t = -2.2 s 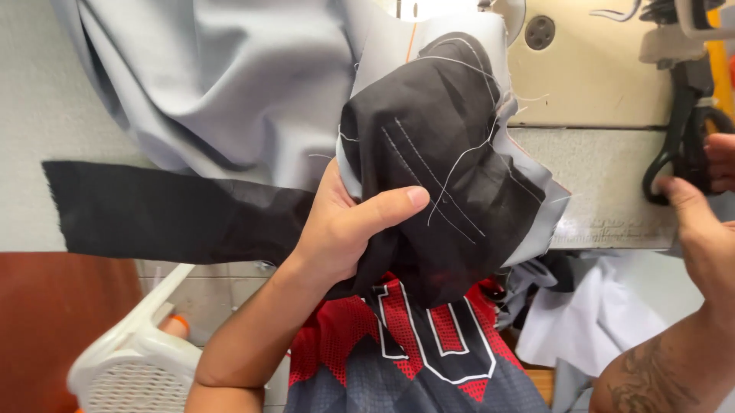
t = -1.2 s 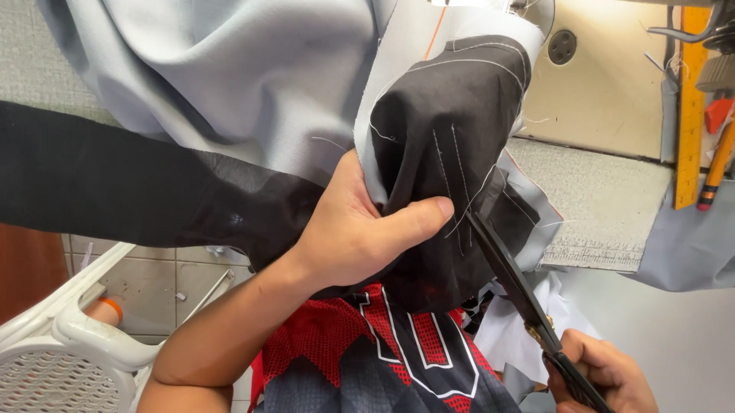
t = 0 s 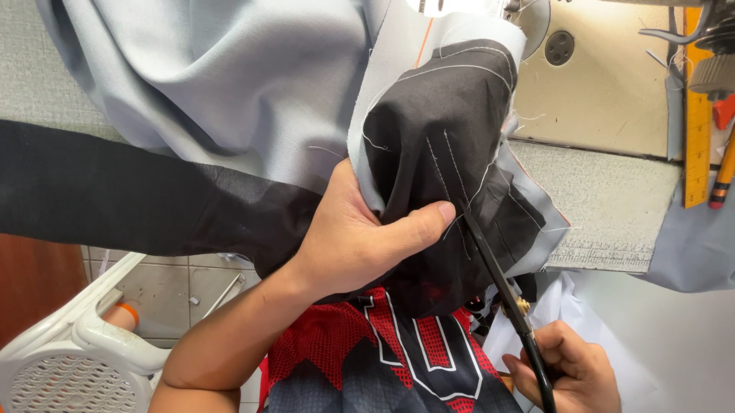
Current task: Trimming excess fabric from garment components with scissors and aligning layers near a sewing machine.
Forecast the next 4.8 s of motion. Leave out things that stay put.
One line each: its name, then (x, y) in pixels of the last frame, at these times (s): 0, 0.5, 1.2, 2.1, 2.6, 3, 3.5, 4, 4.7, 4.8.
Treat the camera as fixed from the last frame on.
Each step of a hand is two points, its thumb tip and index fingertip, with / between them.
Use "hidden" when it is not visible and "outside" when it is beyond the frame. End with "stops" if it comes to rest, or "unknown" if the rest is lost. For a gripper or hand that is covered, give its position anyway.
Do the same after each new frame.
black-handled tailor's scissors: (514, 310) (503, 302) (483, 301) (475, 293) (476, 294) (468, 293) (541, 297) (458, 48) (457, 63) (454, 58)
grey garment piece with black pocket lining: (390, 143) (391, 141) (382, 144) (382, 129) (395, 132) (389, 130) (362, 126) (333, 159) (336, 164) (342, 158)
left hand: (451, 205)/(450, 186) (454, 210)/(456, 180) (446, 178)/(436, 152) (435, 184)/(422, 155) (445, 192)/(436, 152) (442, 191)/(428, 165) (421, 171)/(417, 138) (401, 220)/(401, 171) (395, 203)/(375, 200) (403, 198)/(390, 165)
right hand: (503, 364)/(532, 366) (487, 354)/(515, 354) (473, 360)/(498, 354) (461, 353)/(490, 349) (465, 357)/(491, 352) (455, 351)/(486, 352) (509, 351)/(548, 324) (435, 183)/(486, 139) (447, 187)/(519, 158) (453, 184)/(528, 146)

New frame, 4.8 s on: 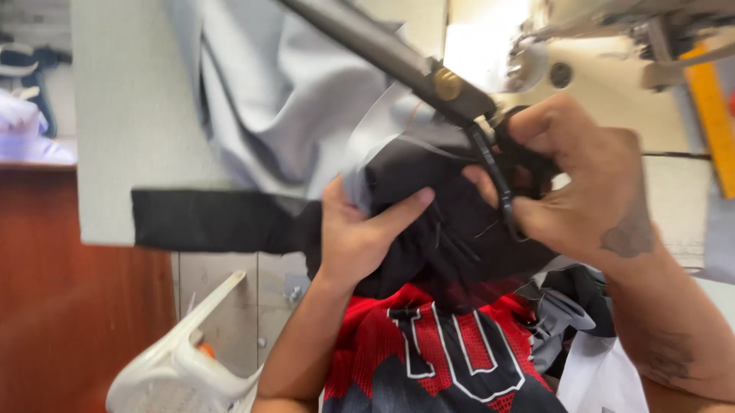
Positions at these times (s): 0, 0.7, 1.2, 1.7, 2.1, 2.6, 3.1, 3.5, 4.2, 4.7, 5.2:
black-handled tailor's scissors: (454, 92) (436, 95) (436, 87) (479, 63) (575, 210) (534, 314) (531, 311) (518, 308) (513, 312) (512, 311) (588, 206)
grey garment piece with black pocket lining: (385, 166) (382, 154) (381, 149) (393, 147) (393, 156) (391, 161) (391, 158) (395, 154) (398, 152) (401, 153) (403, 155)
left hand: (430, 190)/(419, 169) (435, 192)/(421, 173) (427, 195)/(414, 181) (424, 187)/(409, 148) (424, 182)/(414, 149) (427, 184)/(417, 153) (431, 186)/(421, 147) (433, 188)/(421, 149) (436, 190)/(421, 154) (438, 190)/(421, 157) (431, 193)/(425, 166)
right hand: (467, 178)/(515, 142) (514, 186)/(524, 148) (521, 188)/(520, 136) (476, 160)/(525, 123) (541, 262)/(597, 250) (538, 384)/(569, 371) (529, 373)/(556, 364) (513, 365)/(534, 356) (506, 364)/(528, 359) (503, 365)/(529, 360) (560, 271)/(611, 240)

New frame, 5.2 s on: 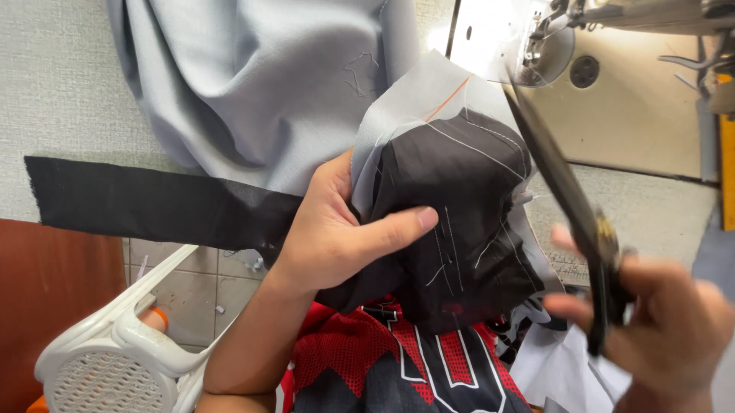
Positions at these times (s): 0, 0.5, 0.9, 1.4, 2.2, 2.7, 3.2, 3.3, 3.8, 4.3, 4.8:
black-handled tailor's scissors: (596, 235) (525, 57) (550, 96) (568, 331) (558, 330) (552, 324) (554, 322) (553, 322) (564, 331) (558, 328) (557, 327)
grey garment piece with black pocket lining: (400, 161) (390, 172) (405, 168) (405, 170) (407, 166) (407, 167) stops
left hand: (430, 215)/(425, 177) (432, 226)/(430, 169) (438, 217)/(434, 160) (438, 220)/(429, 166) (442, 221)/(429, 164) (443, 219)/(429, 162) (443, 221)/(428, 164) (443, 220)/(429, 166) (444, 220)/(430, 167) (444, 227)/(425, 186) (442, 230)/(430, 177)
right hand: (554, 304)/(615, 277) (500, 181)/(555, 135) (531, 206)/(607, 166) (569, 393)/(606, 383) (559, 386)/(582, 373) (550, 362)/(574, 357) (553, 359)/(575, 357) (549, 357)/(575, 358) (560, 365)/(582, 364) (557, 367)/(573, 362) (556, 359)/(575, 359)

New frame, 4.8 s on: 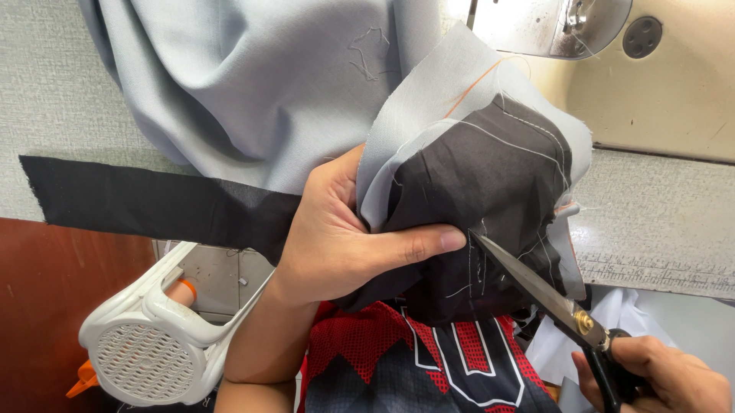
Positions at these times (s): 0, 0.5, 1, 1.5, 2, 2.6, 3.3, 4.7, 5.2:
black-handled tailor's scissors: (582, 324) (585, 322) (589, 310) (467, 323) (463, 300) (463, 307) hidden (479, 288) (479, 288)
grey garment piece with black pocket lining: (417, 172) (416, 172) (298, 106) (276, 131) (253, 129) (257, 128) (254, 132) (247, 130) (245, 130)
left hand: (456, 240)/(443, 177) (458, 236)/(442, 179) (208, 76)/(195, 54) (301, 187)/(297, 174) (299, 181)/(294, 174) (303, 178)/(295, 174) (299, 177)/(290, 174) stops
right hand: (580, 358)/(602, 359) (582, 356)/(605, 355) (575, 364)/(598, 377) (497, 363)/(496, 372) (456, 381)/(488, 354) (477, 358)/(491, 362) unknown

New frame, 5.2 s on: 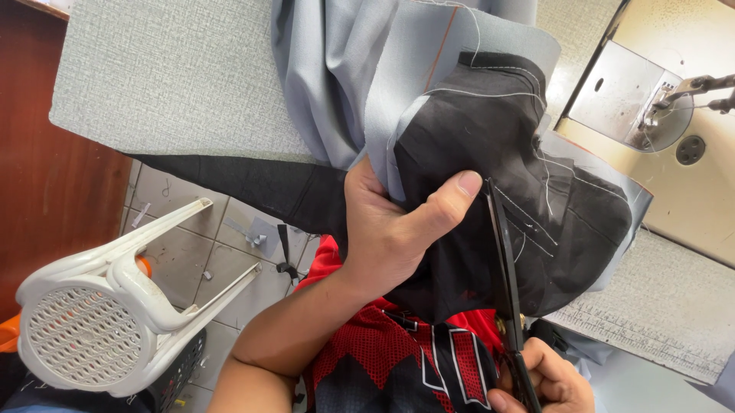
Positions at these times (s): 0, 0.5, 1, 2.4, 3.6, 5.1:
black-handled tailor's scissors: (512, 325) (507, 325) (654, 333) outside stops
grey garment piece with black pocket lining: (436, 126) (440, 126) (453, 114) outside (690, 307) (705, 339)
left hand: (469, 174)/(454, 172) (470, 174)/(456, 169) (465, 167)/(461, 157) outside (601, 361)/(603, 335) (593, 362)/(580, 363)
right hand: (484, 395)/(517, 389) (476, 392)/(511, 396) (597, 396)/(616, 398) outside (609, 401)/(632, 382) (611, 410)/(621, 401)

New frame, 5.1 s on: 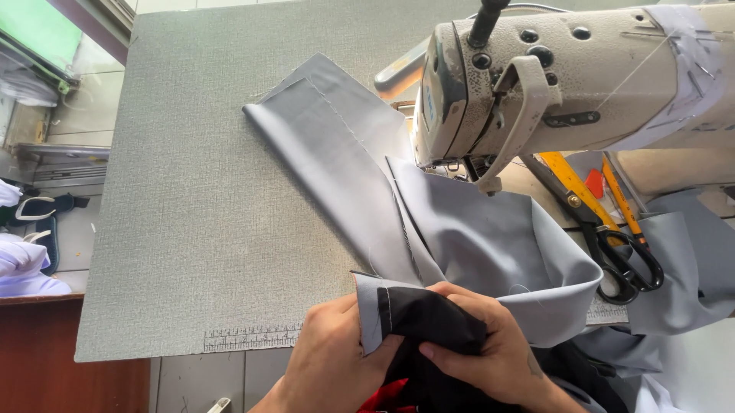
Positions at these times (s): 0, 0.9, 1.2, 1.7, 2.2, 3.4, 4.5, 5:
grey garment piece with black pocket lining: (442, 275) (447, 272) (449, 269) (447, 270) (432, 266) (370, 241) (316, 245) (332, 260)
left hand: (397, 321)/(393, 326) (406, 317)/(410, 305) (411, 315)/(401, 305) (410, 322)/(412, 299) (404, 298)/(388, 314) (331, 278)/(306, 243) (313, 266)/(284, 234) (296, 273)/(278, 247)
right hand: (421, 345)/(424, 336) (434, 338)/(425, 309) (434, 336)/(425, 311) (435, 338)/(456, 336) (459, 379)/(443, 296) (398, 300)/(384, 258) (618, 278)/(621, 252) unknown

